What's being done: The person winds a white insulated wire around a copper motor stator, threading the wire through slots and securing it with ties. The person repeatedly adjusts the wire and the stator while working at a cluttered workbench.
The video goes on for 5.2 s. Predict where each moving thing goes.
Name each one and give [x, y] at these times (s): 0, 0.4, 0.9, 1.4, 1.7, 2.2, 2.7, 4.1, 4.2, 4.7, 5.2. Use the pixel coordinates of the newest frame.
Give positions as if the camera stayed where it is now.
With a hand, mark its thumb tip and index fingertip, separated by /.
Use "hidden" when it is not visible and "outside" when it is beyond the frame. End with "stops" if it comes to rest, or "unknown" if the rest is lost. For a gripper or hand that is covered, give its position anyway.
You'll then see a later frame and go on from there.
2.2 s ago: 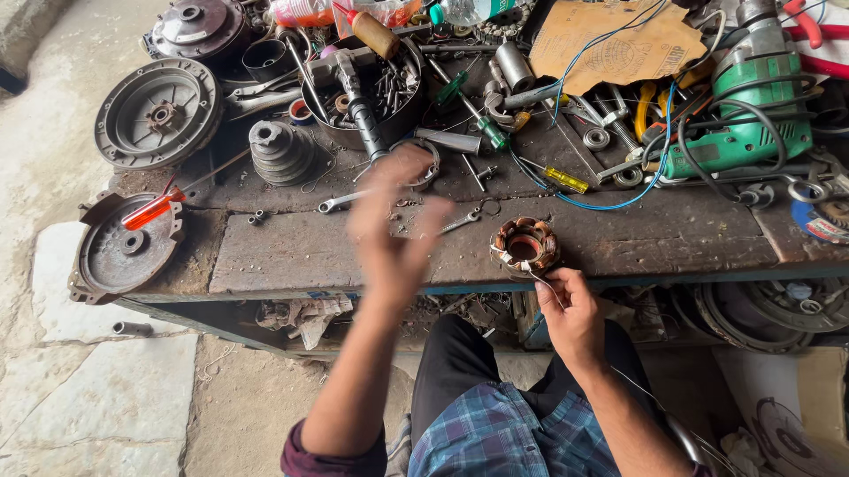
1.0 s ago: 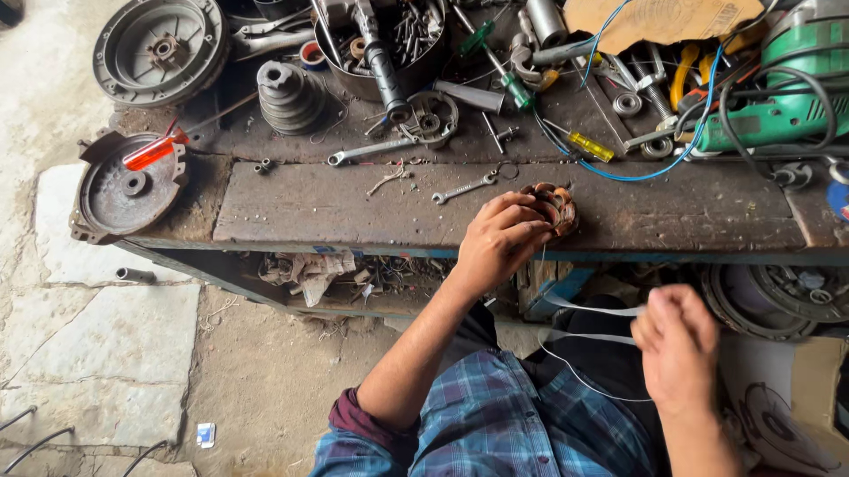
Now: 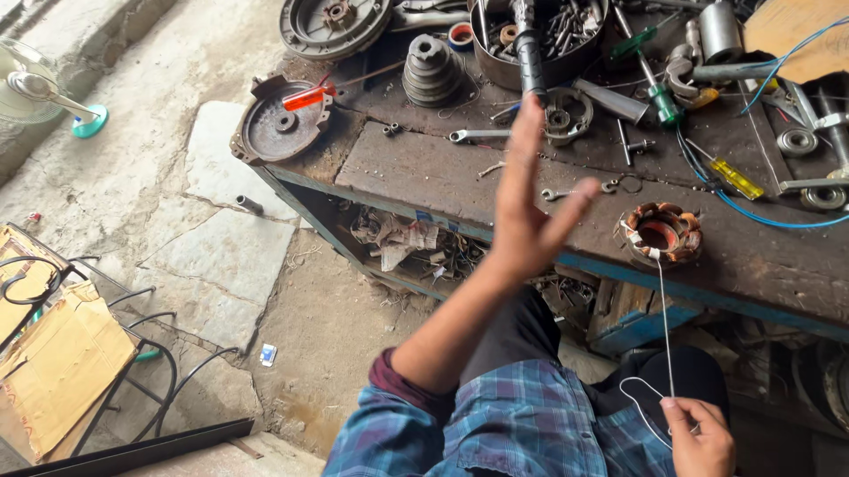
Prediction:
copper-wound motor stator: [662, 235] [672, 232] [689, 221] [687, 223] [682, 220] [678, 227] [677, 240] [682, 228] stops
long white lacing cord: [669, 371] [735, 371] [757, 401] [670, 375] [686, 373] [697, 391] [696, 408] [826, 401] [846, 410] [725, 392] [657, 336]
left hand: [590, 188]/[537, 118] [658, 260]/[673, 209] [655, 263]/[674, 229] [650, 263]/[683, 236] [652, 260]/[680, 241] [654, 269]/[672, 243] [644, 276]/[666, 251] [656, 271]/[670, 220] [654, 272]/[668, 218] [680, 387]/[700, 338] [563, 254]/[562, 250]
right hand: [666, 400]/[671, 402] [751, 396]/[753, 400] outside [757, 431]/[736, 441] [753, 426]/[737, 438] [755, 431]/[746, 452] [759, 443]/[758, 475] outside outside [824, 468]/[798, 447] [796, 467]/[782, 459]

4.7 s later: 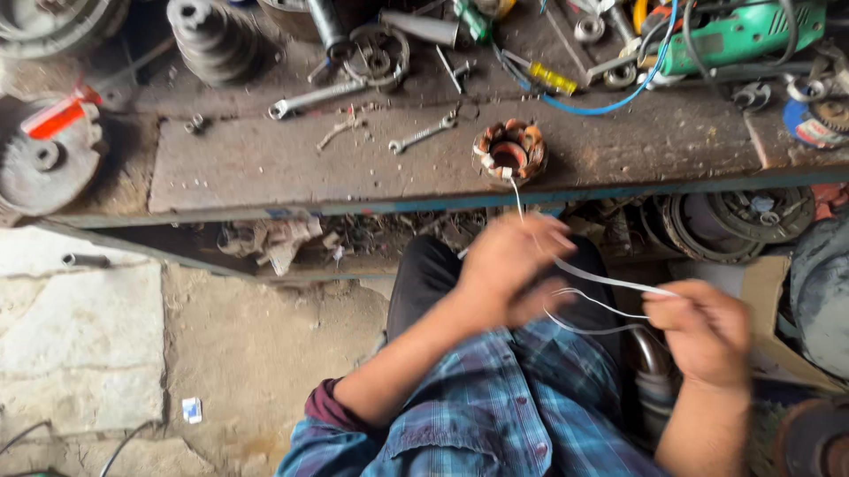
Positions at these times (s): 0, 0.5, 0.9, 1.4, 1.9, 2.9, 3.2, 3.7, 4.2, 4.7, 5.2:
long white lacing cord: [597, 278] [534, 250] [554, 296] [528, 305] [527, 263] [457, 231] [563, 270] [557, 285] [527, 233] [537, 216] [517, 196]
thin copper wire needle: hidden hidden hidden hidden hidden hidden [684, 210] [623, 238] [579, 148] [578, 149] [554, 120]
left hand: [563, 293]/[562, 247] [424, 213]/[422, 210] [556, 310]/[553, 298] [512, 277]/[523, 263] [398, 212]/[400, 232] [513, 289]/[491, 275] [493, 239]/[469, 200] [523, 217]/[525, 230] [515, 169]/[497, 134] [510, 173]/[502, 146] [508, 173]/[503, 146]
right hand: [678, 302]/[658, 294] [662, 303]/[652, 301] [580, 303]/[575, 305] [614, 298]/[608, 296] [666, 313]/[657, 310] [612, 231]/[614, 218] [646, 203]/[629, 191] [555, 216]/[552, 204] [546, 131]/[544, 122] [540, 136]/[537, 127] [521, 137]/[517, 131]

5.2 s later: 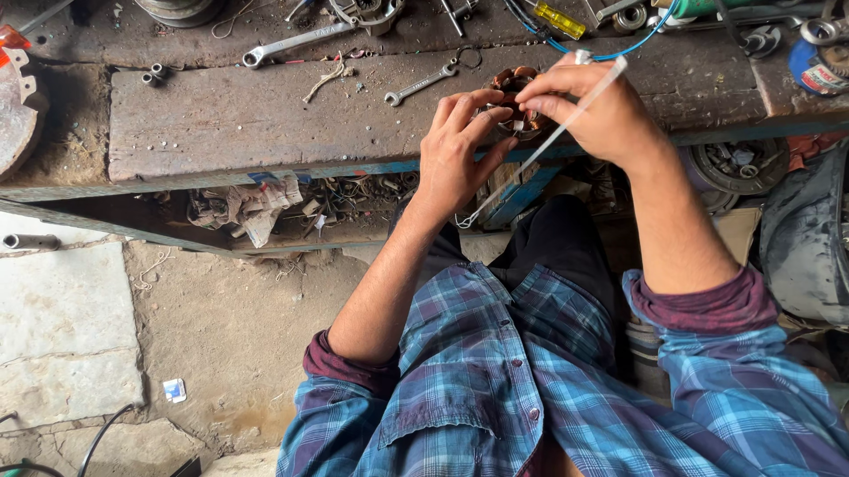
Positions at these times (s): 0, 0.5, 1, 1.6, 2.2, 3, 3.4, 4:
long white lacing cord: [524, 167] [526, 121] [504, 171] [515, 152] [516, 153] [511, 143] [509, 153] [514, 155]
thin copper wire needle: [564, 82] [553, 96] [543, 108] [539, 122] [523, 158] [517, 185] [546, 255] [534, 269]
left hand: [514, 142]/[509, 113] [516, 146]/[508, 107] [516, 144]/[507, 112] [513, 181]/[499, 171] [525, 195]/[511, 171] [504, 161]/[498, 160] [520, 163]/[498, 158] [511, 134]/[496, 135]
right hand: [528, 102]/[523, 95] [529, 119]/[543, 67] [542, 137]/[540, 145] [525, 156]/[521, 162] [529, 168]/[531, 179] [532, 223]/[537, 231] [558, 271]/[561, 277] [533, 282]/[537, 283]

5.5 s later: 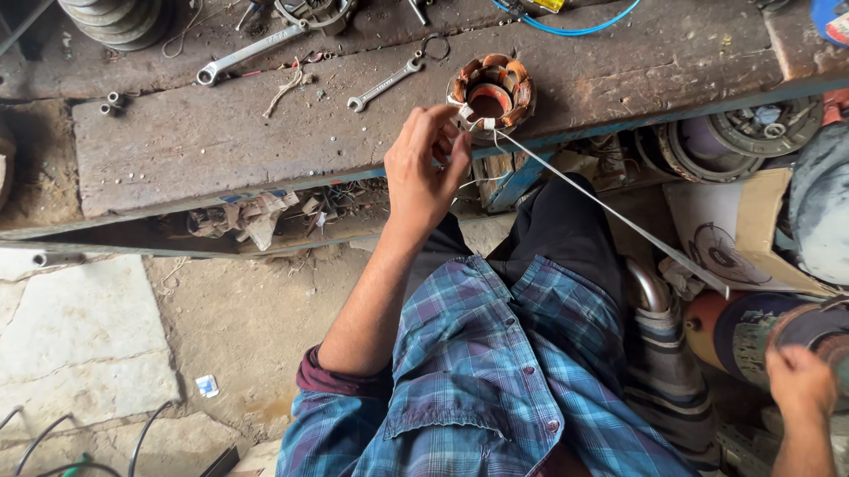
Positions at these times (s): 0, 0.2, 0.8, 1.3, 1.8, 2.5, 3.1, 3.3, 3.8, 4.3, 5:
long white lacing cord: [584, 193] [557, 206] [532, 177] [522, 180] [530, 185] [559, 202] [627, 207] [623, 217] [532, 158] [559, 191] [583, 211]
left hand: [469, 134]/[459, 109] [477, 142]/[460, 140] [493, 132]/[476, 135] [484, 105]/[469, 107] [493, 93]/[482, 51] [495, 120]/[499, 103] [491, 119]/[492, 106] [490, 124]/[493, 102] [490, 133]/[510, 107] [486, 127]/[500, 100] [500, 134]/[501, 105]
right hand: [765, 336]/[771, 345] [746, 356]/[765, 359] [539, 217]/[546, 190] [539, 217]/[527, 214] [548, 224]/[537, 222] [608, 241]/[599, 236] [757, 301]/[749, 295] [724, 304]/[724, 304] [545, 189]/[556, 163] [590, 247]/[580, 242] [621, 263]/[612, 256]

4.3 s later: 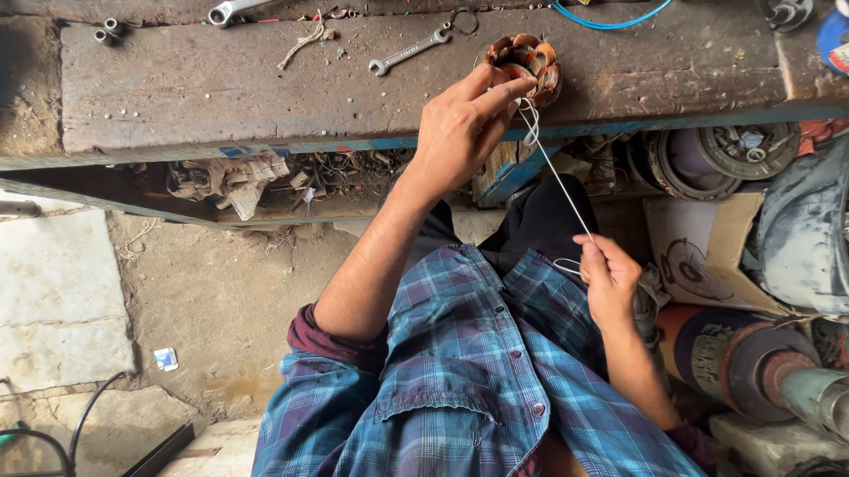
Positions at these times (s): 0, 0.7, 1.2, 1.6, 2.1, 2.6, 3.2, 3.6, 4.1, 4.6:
long white lacing cord: [564, 188] [581, 211] [574, 205] [604, 224] [563, 219] [582, 203] [538, 211] [540, 254] [517, 230] [547, 217]
left hand: [510, 109]/[529, 82] [524, 117]/[530, 87] [519, 119]/[526, 85] [520, 123]/[527, 78] [518, 126]/[527, 79] [512, 124]/[516, 65] [588, 282]/[596, 224] [517, 271]/[515, 252] [561, 278]/[557, 256] [501, 193]/[494, 153]
right hand: [588, 245]/[578, 240] [613, 265]/[604, 259] [606, 265]/[598, 258] [696, 280]/[674, 282] [648, 270]/[651, 295] [665, 255]/[657, 279] [580, 262]/[574, 262] [666, 263]/[654, 271] [563, 260]/[563, 258] [553, 263]/[550, 258]

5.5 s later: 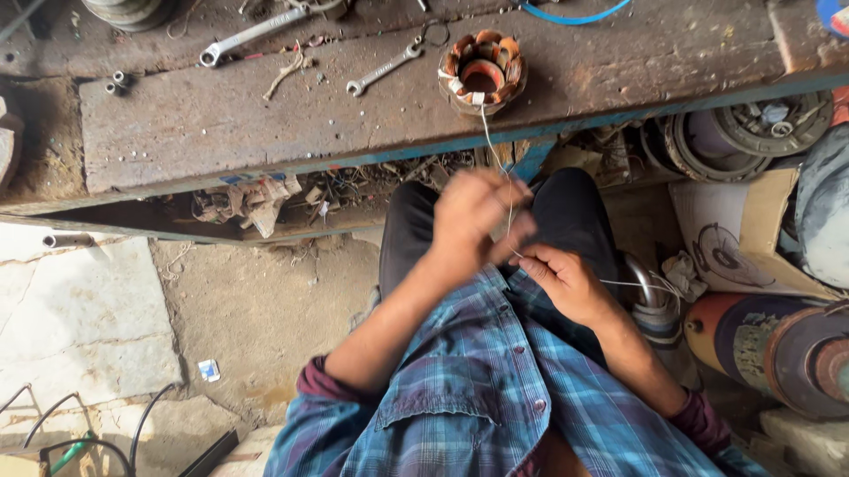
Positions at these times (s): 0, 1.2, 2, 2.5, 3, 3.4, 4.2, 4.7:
long white lacing cord: [511, 212] [506, 228] [445, 181] [458, 161] [513, 230] [462, 211] [474, 246] [505, 210]
thin copper wire needle: hidden hidden hidden [519, 240] [592, 216] [572, 253] [528, 263] [620, 80]
left hand: [525, 223]/[520, 185] [399, 197]/[406, 206] [541, 266]/[527, 230] [498, 247]/[481, 257] [536, 377]/[512, 362] [539, 292]/[522, 271] [533, 272]/[530, 263] [481, 107]/[501, 77]
right hand: [524, 266]/[518, 259] [638, 274]/[626, 270] [545, 266]/[537, 259] [527, 255]/[519, 240] [578, 216]/[574, 203] [548, 254]/[541, 245] [531, 259]/[526, 249] [572, 65]/[576, 55]

